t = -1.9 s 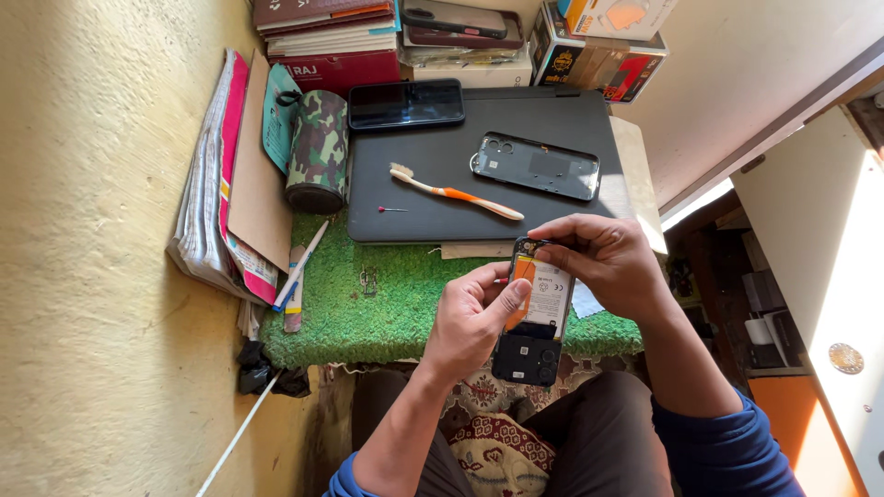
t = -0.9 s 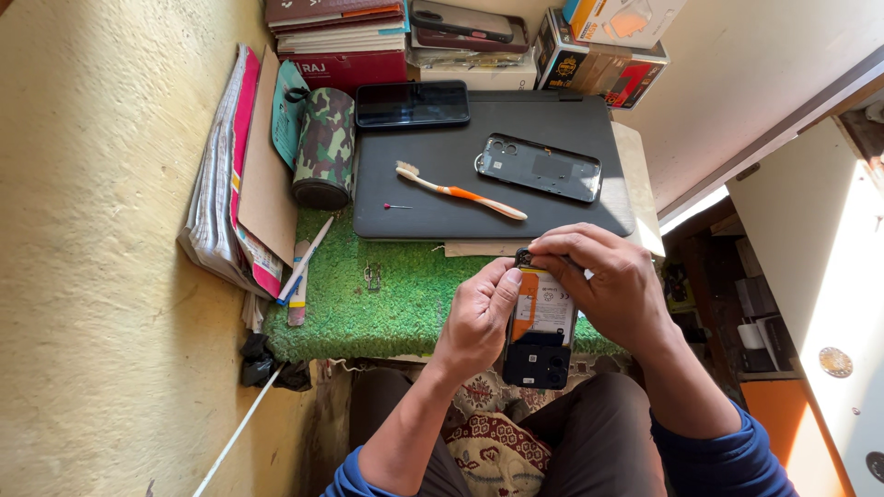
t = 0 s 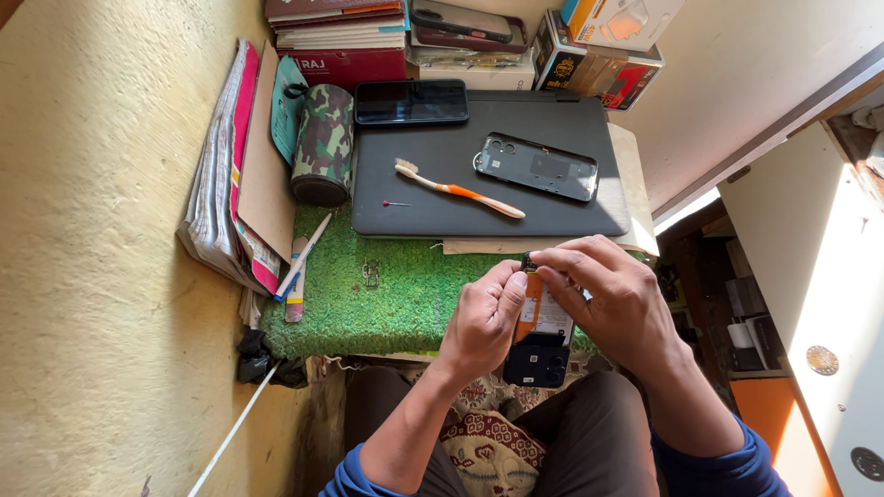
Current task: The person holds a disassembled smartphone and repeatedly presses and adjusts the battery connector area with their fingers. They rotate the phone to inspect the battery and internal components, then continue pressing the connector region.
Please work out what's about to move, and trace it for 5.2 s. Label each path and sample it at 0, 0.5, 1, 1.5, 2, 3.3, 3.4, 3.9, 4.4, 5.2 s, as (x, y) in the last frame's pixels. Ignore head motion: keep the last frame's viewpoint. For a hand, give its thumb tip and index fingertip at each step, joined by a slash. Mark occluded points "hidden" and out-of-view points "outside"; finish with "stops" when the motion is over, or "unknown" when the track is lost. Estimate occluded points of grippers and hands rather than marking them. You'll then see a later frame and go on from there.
left hand: (523, 273)/(539, 276) (525, 274)/(537, 283) (537, 282)/(546, 280) (539, 282)/(545, 288) (534, 280)/(543, 292) (519, 269)/(532, 277) (520, 269)/(533, 277) (530, 271)/(539, 285) (531, 274)/(539, 292) (535, 276)/(538, 299)
right hand: (544, 276)/(543, 256) (545, 287)/(537, 262) (551, 274)/(554, 251) (547, 274)/(549, 249) (547, 276)/(550, 251) (563, 295)/(538, 268) (564, 296)/(538, 269) (573, 298)/(543, 273) (573, 300)/(549, 274) (569, 288)/(587, 271)

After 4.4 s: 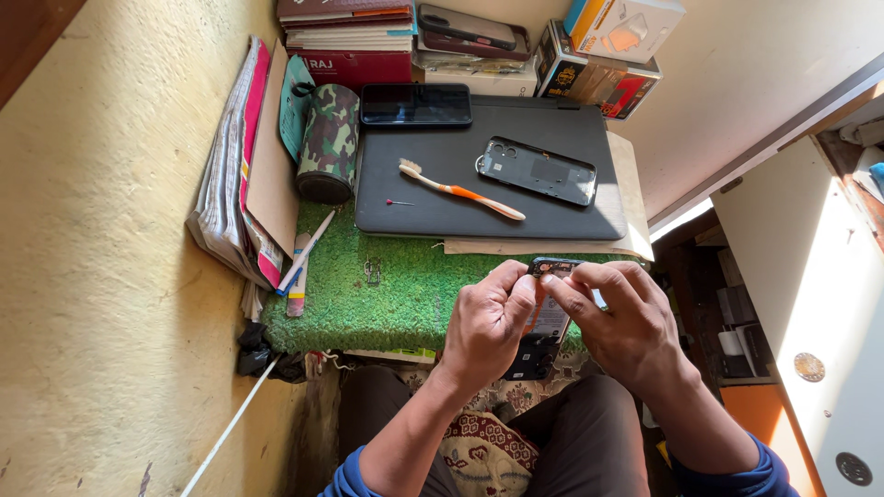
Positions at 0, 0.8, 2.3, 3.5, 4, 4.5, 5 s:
opened smartphone with exposed battery: (544, 320) (540, 326) (538, 327) (539, 333) (539, 334) (540, 336) (546, 343)
right hand: (570, 301)/(547, 276) (567, 290)/(585, 273) (569, 293)/(611, 251) (573, 295)/(619, 249) (572, 293)/(617, 250) (580, 280)/(624, 247) (573, 257)/(609, 228)

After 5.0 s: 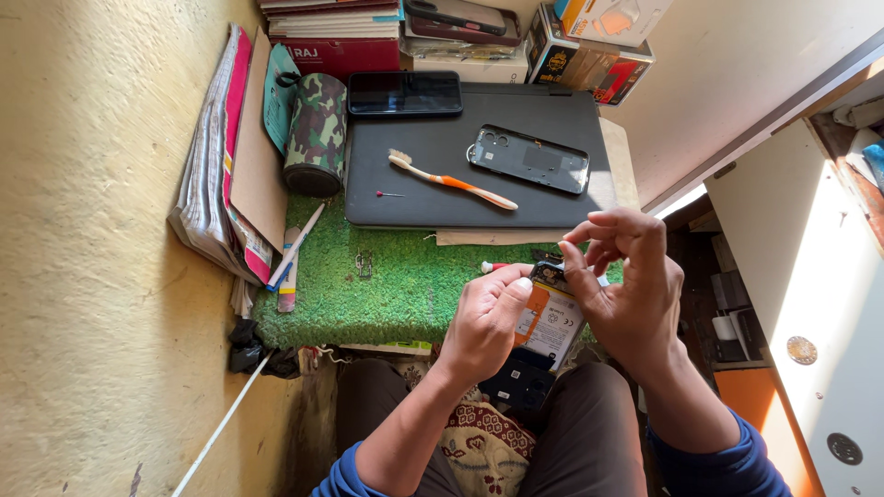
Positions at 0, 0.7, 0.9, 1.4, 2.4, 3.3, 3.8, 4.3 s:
opened smartphone with exposed battery: (540, 333) (544, 334) (539, 328) (538, 328) (543, 337) (544, 340) (545, 350) (545, 353)
left hand: (527, 279)/(547, 285) (534, 282)/(552, 280) (535, 279)/(551, 278) (536, 276)/(547, 280) (533, 284)/(553, 279) (536, 285)/(541, 303) (540, 286)/(537, 320) (545, 288)/(548, 302)
right hand: (566, 246)/(602, 216) (563, 247)/(596, 216) (568, 258)/(599, 224) (568, 271)/(568, 234) (551, 271)/(560, 256) (563, 287)/(573, 278) (560, 297)/(571, 285) (561, 304)/(579, 294)

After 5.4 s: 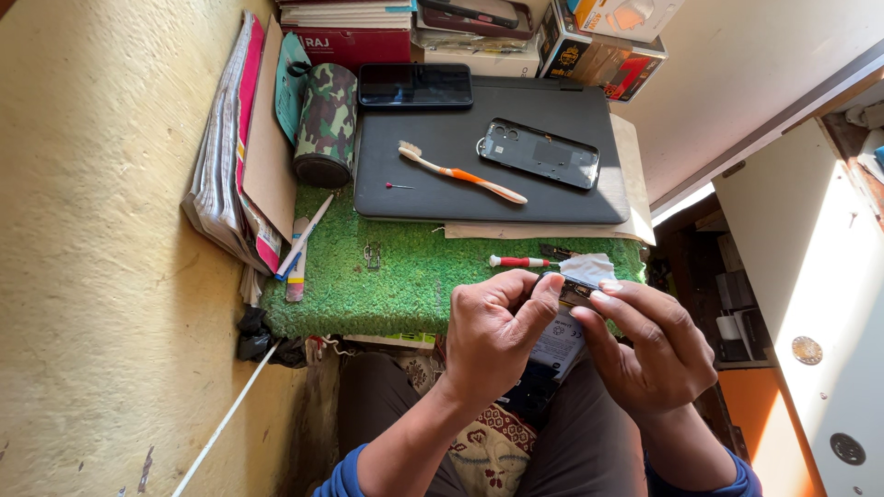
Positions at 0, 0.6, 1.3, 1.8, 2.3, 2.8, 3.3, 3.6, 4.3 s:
opened smartphone with exposed battery: (550, 348) (551, 348) (551, 346) (538, 338) (487, 229) (478, 234) (490, 229) stops
left hand: (557, 281)/(548, 310) (557, 281)/(547, 313) (544, 267)/(561, 301) (521, 245)/(552, 274) (488, 247)/(466, 207) (480, 240)/(466, 202) (485, 235)/(478, 189) (489, 247)/(476, 191) (487, 269)/(460, 183)
right hand: (580, 303)/(603, 295) (586, 304)/(604, 298) (594, 292)/(604, 284) (586, 298)/(586, 256) (512, 282)/(537, 239) (530, 286)/(521, 271) (527, 280)/(530, 268) (530, 273)/(531, 269) (525, 278)/(523, 269)

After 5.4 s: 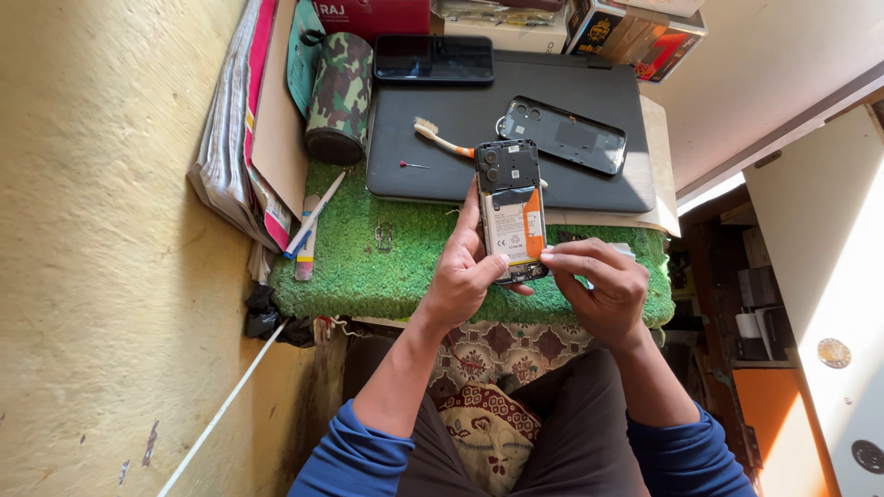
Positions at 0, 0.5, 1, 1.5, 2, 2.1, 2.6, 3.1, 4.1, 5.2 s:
left hand: (503, 256)/(476, 169) (509, 271)/(480, 170) (508, 281)/(481, 168) (505, 284)/(483, 171) (506, 281)/(480, 169) (506, 282)/(477, 171) (507, 283)/(474, 173) (504, 278)/(475, 172) (505, 266)/(471, 170) (508, 262)/(469, 172)
right hand: (552, 263)/(547, 256) (537, 279)/(539, 270) (533, 281)/(533, 270) (534, 281)/(532, 267) (534, 278)/(531, 266) (534, 279)/(531, 265) (528, 284)/(529, 262) (527, 284)/(527, 262) (549, 257)/(553, 230) (544, 257)/(545, 236)

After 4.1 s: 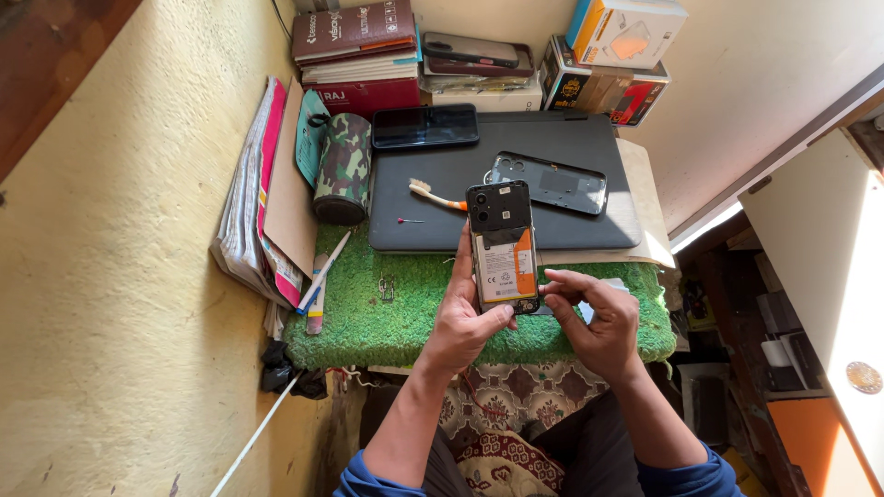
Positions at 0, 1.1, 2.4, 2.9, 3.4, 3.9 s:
right hand: (550, 296)/(551, 269) (545, 296)/(543, 275) (548, 299)/(540, 270) (546, 295)/(561, 249) stops

